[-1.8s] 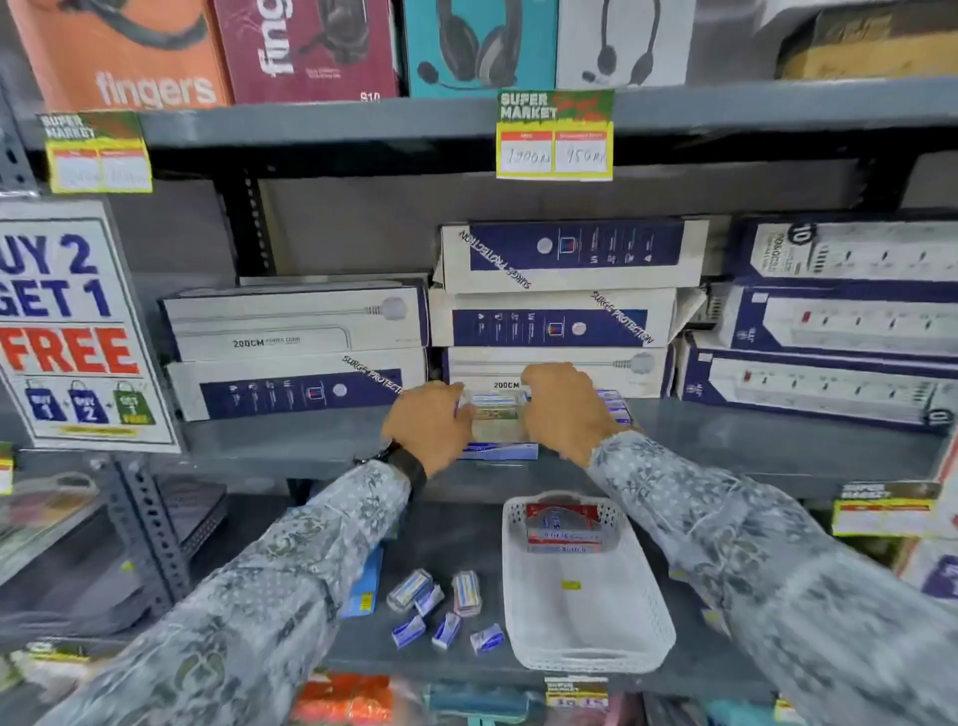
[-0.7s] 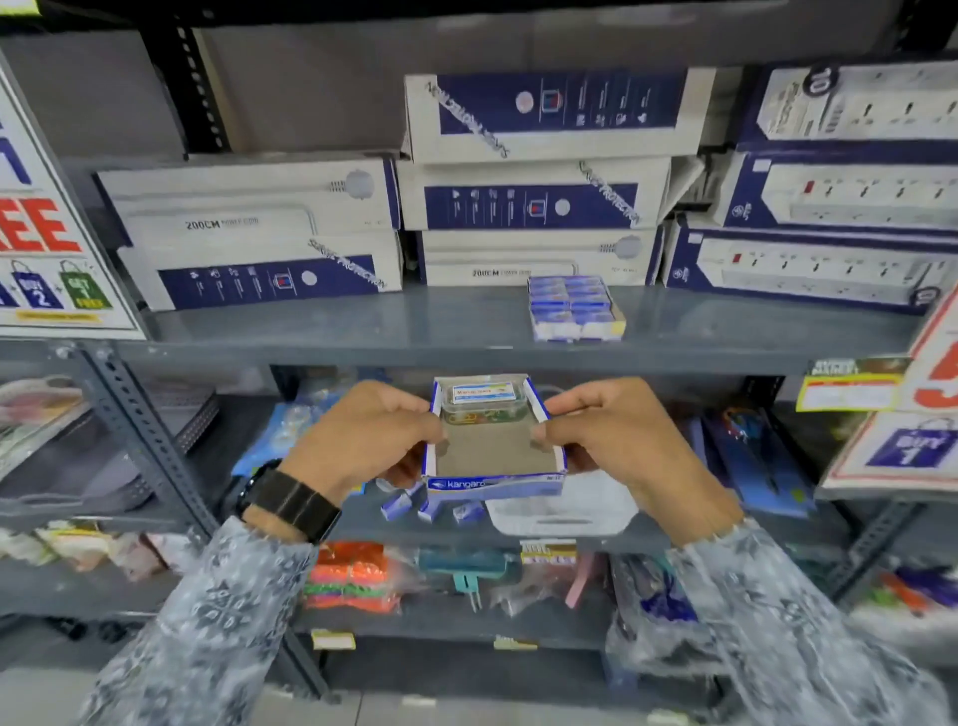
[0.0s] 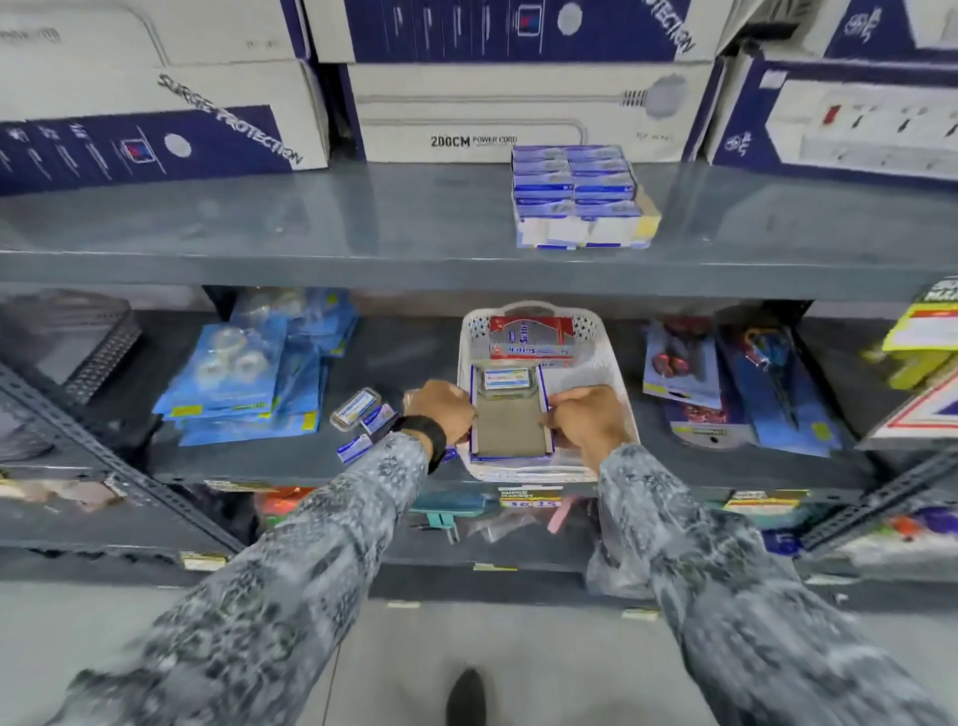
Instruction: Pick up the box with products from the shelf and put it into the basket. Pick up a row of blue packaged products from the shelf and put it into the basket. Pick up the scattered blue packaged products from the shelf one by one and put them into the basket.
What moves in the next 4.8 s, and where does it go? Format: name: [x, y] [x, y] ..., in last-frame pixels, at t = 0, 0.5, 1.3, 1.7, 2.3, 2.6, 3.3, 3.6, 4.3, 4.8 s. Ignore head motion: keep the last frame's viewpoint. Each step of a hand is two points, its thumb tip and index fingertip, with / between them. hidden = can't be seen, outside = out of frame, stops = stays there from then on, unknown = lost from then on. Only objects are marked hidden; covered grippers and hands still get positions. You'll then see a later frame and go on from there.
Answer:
carton of blue staple packs: [579, 196] [579, 196] [579, 196] [575, 198] [572, 213] [551, 396] [587, 414] [577, 419] [587, 416] [587, 416]
left hand: [464, 410]/[470, 418] [490, 423]/[493, 423] [491, 163]/[489, 116] [551, 183]/[516, 209] [540, 216]/[548, 208] [518, 404]/[541, 370] [572, 415]/[561, 427] [553, 424]/[547, 432] [418, 399]/[421, 383] [328, 457]/[321, 436]
right hand: [542, 423]/[543, 410] [548, 426]/[553, 426] [660, 185]/[661, 142] [606, 204]/[647, 204] [630, 223]/[623, 217] [616, 406]/[608, 390] [643, 403]/[643, 400] [624, 400]/[628, 391] [518, 390]/[510, 375] [390, 417]/[373, 409]

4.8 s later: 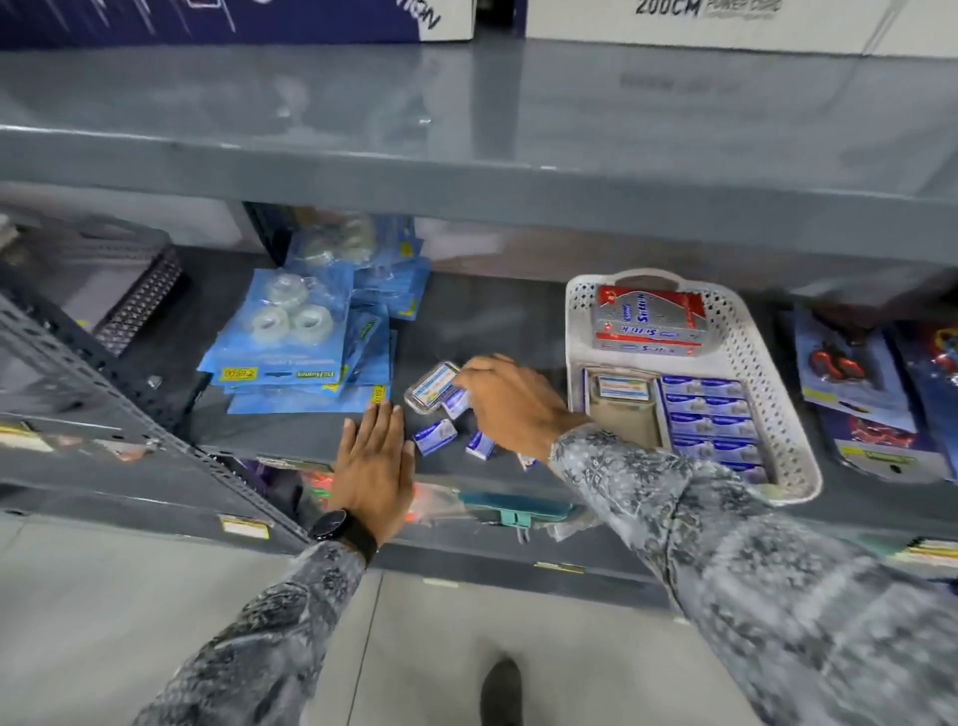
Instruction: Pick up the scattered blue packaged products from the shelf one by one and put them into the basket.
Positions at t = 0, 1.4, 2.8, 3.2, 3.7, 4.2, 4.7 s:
small clear plastic case: [433, 386] [614, 417] [629, 419] stops
small clear plastic case: [515, 396] [515, 396] [490, 374] [626, 418] [611, 450] [629, 449] [629, 449]
small blue staple pack: [434, 436] [434, 436] [434, 436] [434, 436] [434, 436] [427, 443] [513, 391]
left hand: [406, 444]/[392, 415] [407, 442]/[393, 406] [407, 442]/[391, 405] [408, 442]/[392, 406] [409, 441]/[394, 406] [407, 441]/[393, 404] [458, 433]/[433, 394]
right hand: [485, 403]/[462, 390] [629, 441]/[620, 413] [515, 405]/[507, 369] [641, 443]/[636, 405] [636, 457]/[623, 438] [464, 453]/[441, 451] [560, 415]/[537, 400]

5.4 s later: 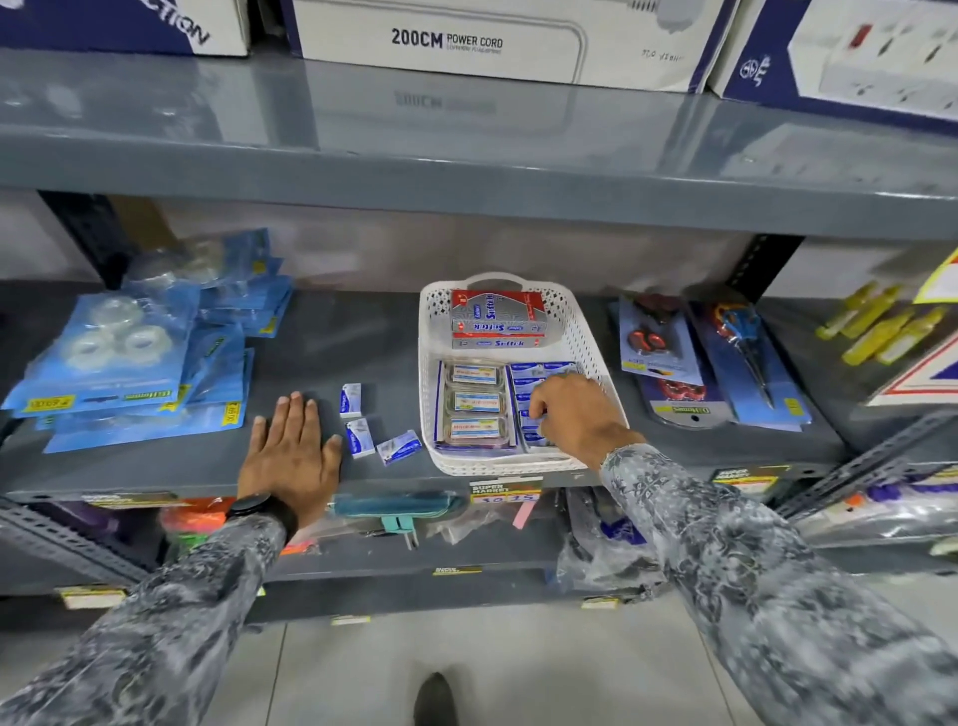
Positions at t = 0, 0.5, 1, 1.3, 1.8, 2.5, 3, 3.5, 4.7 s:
small blue staple pack: [350, 398] [350, 398] [350, 398] [336, 406] [488, 371] [548, 396] hidden hidden hidden
small blue staple pack: [359, 437] [359, 437] [359, 437] [359, 437] [359, 437] [359, 437] [353, 446] [448, 377] hidden
right hand: [557, 420]/[536, 421] [450, 390]/[430, 386] [366, 391]/[334, 393] [371, 401]/[344, 412] [500, 386]/[481, 363] [558, 402]/[546, 393] [367, 445]/[359, 443] [451, 398]/[460, 379] [392, 439]/[384, 445]

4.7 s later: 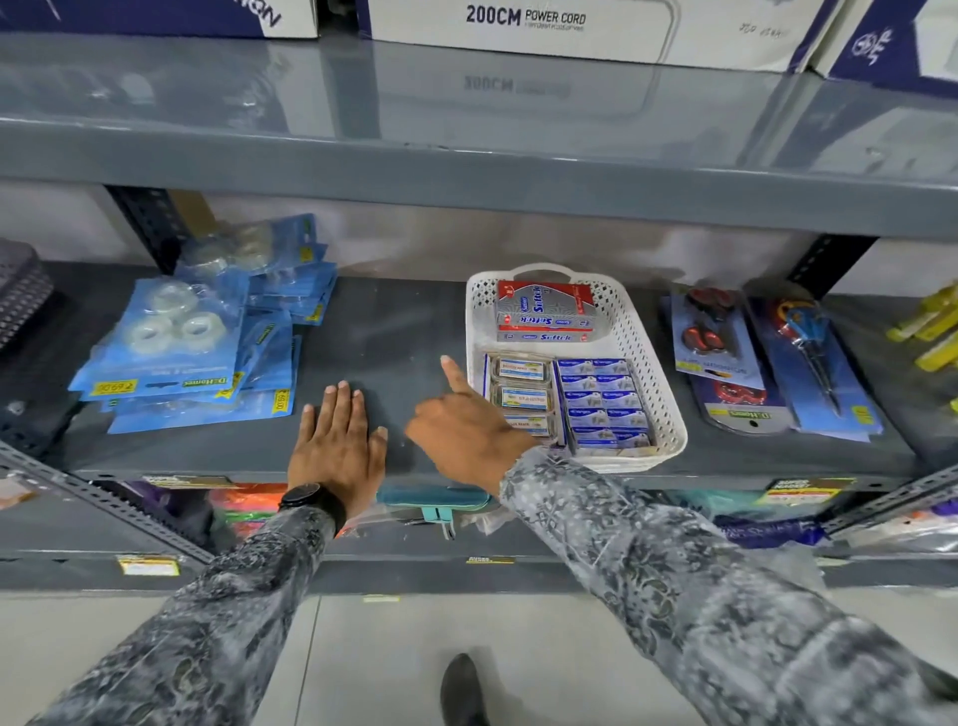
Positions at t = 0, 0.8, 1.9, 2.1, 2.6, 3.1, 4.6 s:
small blue staple pack: hidden [632, 384] [594, 431] [591, 434] hidden hidden hidden
left hand: [376, 426]/[349, 391] [446, 418]/[429, 382] [448, 415]/[431, 378] [448, 415]/[432, 379] [560, 413]/[545, 363] [549, 433]/[539, 383] [551, 403]/[541, 360]
right hand: [442, 435]/[433, 440] [653, 402]/[631, 396] [595, 438]/[590, 439] [596, 436]/[589, 440] [595, 433]/[597, 407] [607, 435]/[594, 400] [603, 405]/[581, 365]

